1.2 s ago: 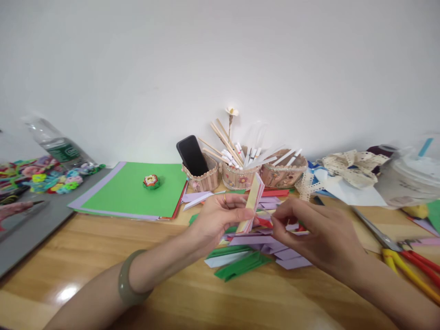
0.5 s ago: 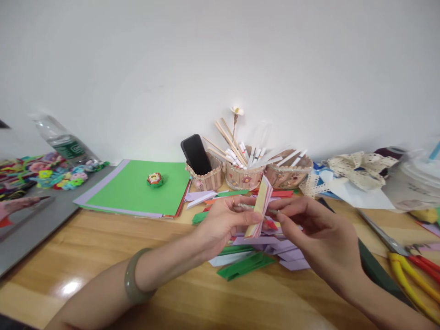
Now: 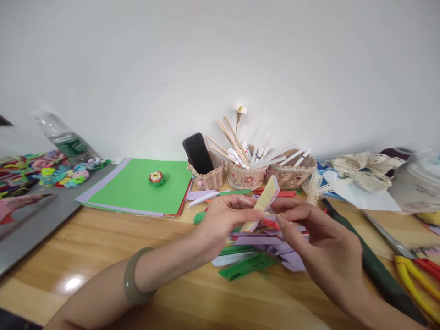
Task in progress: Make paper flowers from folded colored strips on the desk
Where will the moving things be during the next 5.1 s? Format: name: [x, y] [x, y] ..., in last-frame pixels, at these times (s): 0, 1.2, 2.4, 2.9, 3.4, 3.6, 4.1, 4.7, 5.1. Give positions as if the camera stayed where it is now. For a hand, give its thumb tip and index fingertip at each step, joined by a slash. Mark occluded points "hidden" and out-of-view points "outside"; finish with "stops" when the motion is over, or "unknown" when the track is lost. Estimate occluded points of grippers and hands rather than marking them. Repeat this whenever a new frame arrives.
tied bundle of folded yellow, red and lilac paper strips: [262, 205] [263, 205] [266, 209] [266, 208] [261, 208] [261, 208] [261, 208] [263, 213] [267, 215]
left hand: [267, 213]/[258, 208] [256, 208]/[262, 201] [268, 217]/[257, 202] [269, 217]/[261, 202] [268, 217]/[256, 206] [269, 216]/[257, 203] [269, 217]/[262, 208] [273, 220]/[265, 215] [272, 226]/[265, 216]
right hand: [278, 219]/[279, 224] [271, 212]/[273, 231] [274, 216]/[273, 213] [268, 213]/[271, 214] [264, 213]/[264, 225] [264, 213]/[261, 221] [265, 217]/[264, 231] [264, 216]/[266, 234] [272, 221]/[273, 239]

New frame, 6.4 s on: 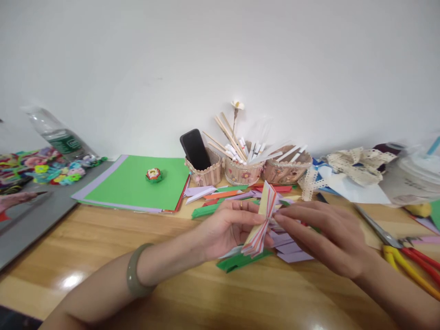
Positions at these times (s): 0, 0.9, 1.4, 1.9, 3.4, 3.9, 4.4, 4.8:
tied bundle of folded yellow, red and lilac paper strips: [263, 219] [265, 227] [263, 204] [278, 198] [266, 197] [262, 199] [267, 195] [268, 214]
left hand: [265, 219]/[267, 215] [273, 229]/[263, 222] [268, 215]/[265, 201] [246, 196]/[250, 187] unknown
right hand: [290, 230]/[272, 227] [283, 242]/[275, 244] [270, 208]/[273, 217] [284, 199]/[284, 206] [275, 199]/[275, 207] [273, 202]/[272, 209] [278, 202]/[276, 206] [282, 217]/[271, 220]

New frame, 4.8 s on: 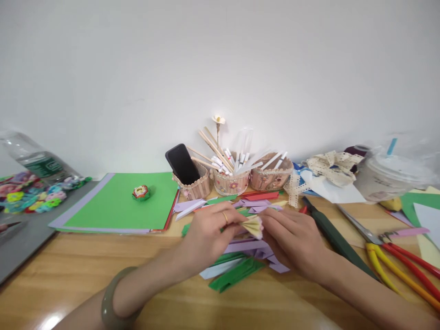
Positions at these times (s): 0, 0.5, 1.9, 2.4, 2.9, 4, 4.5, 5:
tied bundle of folded yellow, red and lilac paper strips: [252, 225] [246, 230] [243, 217] [244, 219] [253, 220] [247, 232] [247, 232] [250, 230]
left hand: [244, 225]/[248, 227] [232, 207]/[234, 200] unknown
right hand: [264, 228]/[255, 231] [254, 228]/[256, 239] [254, 220]/[252, 220] [251, 223]/[258, 235] [249, 233]/[255, 236] [254, 226]/[250, 226] [255, 224]/[247, 225] [264, 224]/[254, 228]

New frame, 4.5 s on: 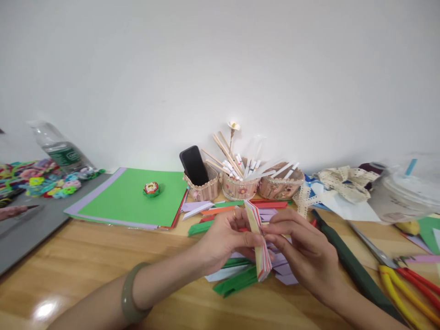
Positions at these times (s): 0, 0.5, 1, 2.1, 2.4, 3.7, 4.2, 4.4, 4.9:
tied bundle of folded yellow, red and lilac paper strips: [259, 238] [262, 237] [258, 231] [261, 226] [260, 223] [251, 228] [250, 232] [252, 233] [255, 229]
left hand: [269, 240]/[259, 231] [273, 244]/[261, 229] [268, 234]/[257, 223] [266, 224]/[262, 213] [265, 224]/[258, 210] [260, 217]/[258, 209] [261, 221]/[251, 216] [262, 223]/[252, 218] [262, 231]/[248, 189]
right hand: [268, 232]/[260, 232] [276, 233]/[267, 235] [268, 225]/[265, 235] [273, 219]/[266, 227] [267, 221]/[262, 223] [259, 247]/[251, 201] [260, 234]/[253, 223] [257, 234]/[250, 225] [267, 229]/[262, 231]

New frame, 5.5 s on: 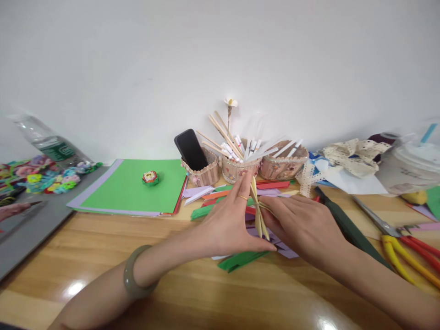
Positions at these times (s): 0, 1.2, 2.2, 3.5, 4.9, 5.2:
tied bundle of folded yellow, red and lilac paper strips: [258, 208] [254, 211] [259, 211] [263, 203] [251, 196] [257, 206]
left hand: [277, 250]/[253, 169] [246, 210]/[255, 205] [253, 208]/[255, 204] [252, 207]/[249, 197] [237, 197]/[239, 194] [247, 209]/[249, 199]
right hand: [265, 208]/[268, 216] [266, 214]/[259, 214] [273, 210]/[266, 215] unknown

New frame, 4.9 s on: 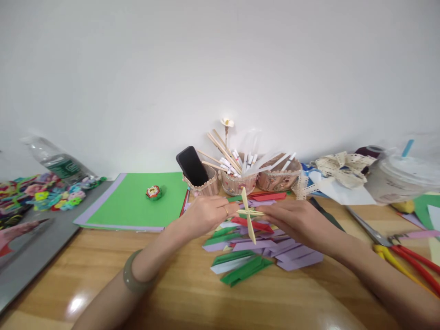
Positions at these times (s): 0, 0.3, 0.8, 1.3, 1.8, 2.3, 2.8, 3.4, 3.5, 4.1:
tied bundle of folded yellow, red and lilac paper strips: [248, 213] [254, 222] [256, 225] [251, 221] [253, 217] [254, 216] stops
left hand: [235, 214]/[237, 210] [245, 225]/[247, 214] [249, 207]/[249, 211] [253, 220]/[249, 213] [249, 218]/[249, 218] [249, 217]/[254, 213] [251, 219]/[257, 213] [251, 219]/[255, 215] [250, 218]/[254, 214] [251, 223]/[256, 216]
right hand: [268, 216]/[257, 210] [260, 211]/[250, 203] [254, 211]/[246, 210] [254, 216]/[249, 213] [256, 216]/[251, 211] [259, 218]/[254, 211] [262, 217]/[256, 213] [262, 220]/[256, 216] [263, 220]/[259, 219] [262, 218]/[262, 222]

